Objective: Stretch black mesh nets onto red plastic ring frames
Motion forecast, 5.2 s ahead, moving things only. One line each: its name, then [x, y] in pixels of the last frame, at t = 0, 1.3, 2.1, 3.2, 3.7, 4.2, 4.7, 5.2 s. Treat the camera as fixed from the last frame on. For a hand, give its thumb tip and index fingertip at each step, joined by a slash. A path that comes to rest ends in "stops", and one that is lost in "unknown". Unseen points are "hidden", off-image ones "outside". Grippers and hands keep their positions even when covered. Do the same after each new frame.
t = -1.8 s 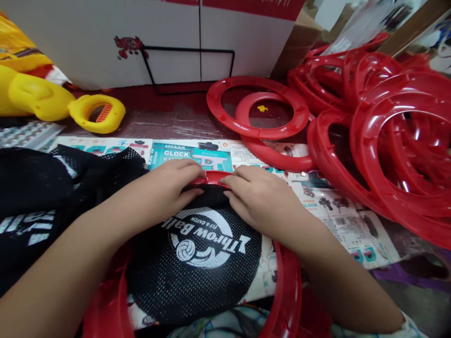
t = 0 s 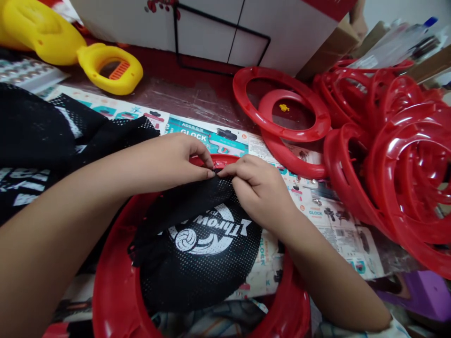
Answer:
red plastic ring frame: [201, 263] [204, 258] [204, 262] [188, 260] [190, 260] [189, 259] [189, 260] [192, 263]
black mesh net with Throw Ball logo: [197, 242] [200, 239] [198, 242] [189, 245] [192, 243] [191, 242] [185, 244] [190, 246]
left hand: [212, 172]/[209, 171] [217, 161]/[209, 167] [227, 172]/[220, 176] [206, 166]/[202, 167] [222, 164]/[214, 169] [222, 164]/[212, 171] [216, 175]/[214, 163] [230, 173]/[229, 175]
right hand: [237, 173]/[216, 175] [232, 172]/[223, 175] [239, 174]/[236, 183] [232, 185]/[235, 195] [241, 170]/[238, 177] [241, 171]/[240, 174] [238, 182]/[238, 187] [250, 177]/[240, 172]

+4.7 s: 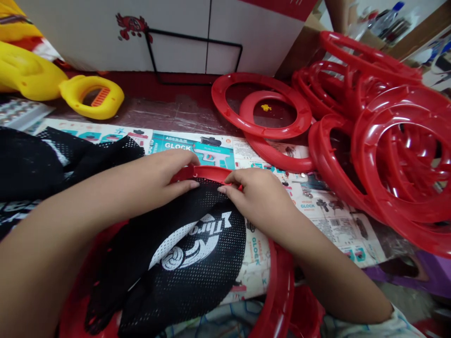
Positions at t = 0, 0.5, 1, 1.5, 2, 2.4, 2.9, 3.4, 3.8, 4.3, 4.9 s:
red plastic ring frame: [179, 267] [182, 268] [183, 268] [183, 267] [185, 269] [191, 261] [194, 269] stops
left hand: [200, 181]/[198, 170] [212, 177]/[213, 179] [212, 182]/[220, 183] [211, 182]/[219, 180] [204, 176]/[209, 175] [191, 175]/[190, 166] [181, 188]/[183, 167] [207, 174]/[203, 179] [207, 169]/[201, 176] [207, 172]/[204, 174] [214, 181]/[225, 179]
right hand: [222, 185]/[224, 189] [233, 178]/[224, 174] [232, 175]/[225, 173] [231, 173]/[224, 171] [232, 178]/[232, 181] [216, 194]/[226, 190] [224, 195]/[216, 180] [223, 178]/[212, 178] [224, 178]/[214, 178] [226, 194]/[218, 191] [239, 177]/[228, 171]

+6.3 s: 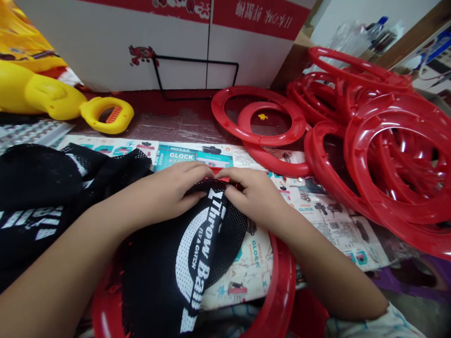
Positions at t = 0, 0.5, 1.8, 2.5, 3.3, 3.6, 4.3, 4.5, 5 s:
red plastic ring frame: [194, 266] [203, 265] [202, 265] [195, 267] [195, 266] [203, 267] [212, 276] [212, 276] [203, 274]
black mesh net with Throw Ball logo: [182, 253] [189, 255] [189, 256] [188, 257] [187, 258] [189, 257] [189, 269] [189, 269] [183, 264]
left hand: [205, 191]/[212, 182] [204, 191]/[217, 180] [204, 192]/[222, 179] [209, 190]/[219, 182] [209, 190]/[225, 184] [132, 110]/[198, 120] [135, 132]/[219, 150] [138, 137]/[225, 154] [207, 187]/[209, 162]
right hand: [229, 185]/[213, 179] [235, 179]/[220, 180] [229, 181]/[226, 185] [237, 188]/[236, 195] [242, 184]/[241, 191] [235, 173]/[239, 181] [204, 218]/[190, 184] [214, 214]/[196, 196] [235, 217]/[243, 216]

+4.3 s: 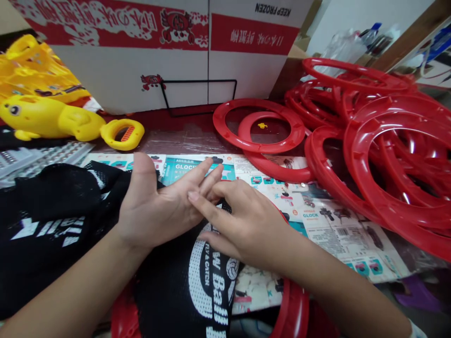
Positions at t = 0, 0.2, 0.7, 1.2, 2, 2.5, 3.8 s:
red plastic ring frame: [210, 282] [210, 282] [205, 281] [193, 285] [195, 287] [195, 283] [194, 282]
left hand: [144, 151]/[218, 161] [146, 154]/[223, 164] [209, 196]/[211, 172] [180, 205]/[186, 182] [212, 197]/[210, 200] [214, 191]/[210, 195] [208, 185]/[209, 187]
right hand: [204, 225]/[191, 194] [212, 221]/[196, 204] [237, 225]/[244, 223] [233, 206]/[222, 195] [219, 204]/[220, 206] [227, 195]/[228, 198] [232, 192]/[234, 200]

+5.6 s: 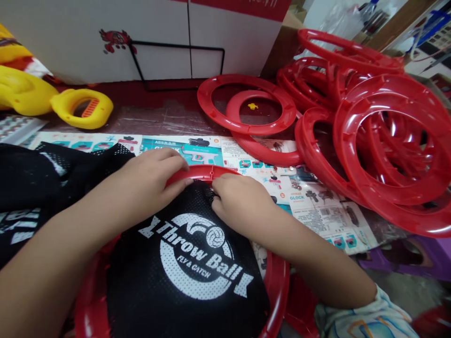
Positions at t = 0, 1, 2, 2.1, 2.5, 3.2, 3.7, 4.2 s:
red plastic ring frame: [183, 265] [183, 265] [204, 217] [208, 233] [183, 268] stops
black mesh net with Throw Ball logo: [186, 261] [189, 257] [202, 218] [208, 231] [187, 261] stops
left hand: [191, 180]/[189, 177] [199, 169]/[194, 178] [192, 154]/[197, 156] [192, 157]/[198, 159] [187, 174]/[190, 172] [204, 177]/[200, 182] [204, 174]/[198, 180] [201, 174]/[196, 181]
right hand: [220, 194]/[217, 198] [212, 169]/[216, 178] unknown

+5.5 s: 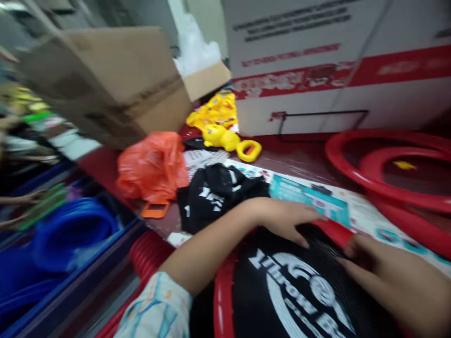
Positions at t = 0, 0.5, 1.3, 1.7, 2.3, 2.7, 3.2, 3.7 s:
red plastic ring frame: [303, 296] [297, 255] [312, 333] [307, 330] [299, 324] [297, 323] [292, 323] [289, 316]
black mesh net with Throw Ball logo: [303, 293] [290, 255] [312, 322] [308, 321] [305, 321] [303, 319] [298, 320] [296, 314]
left hand: [308, 244]/[326, 219] [332, 234]/[329, 228] [325, 231]/[317, 238] [323, 233]/[315, 239] [322, 233]/[312, 237] [324, 234]/[311, 238] [323, 235]/[311, 238] [305, 234]/[297, 229]

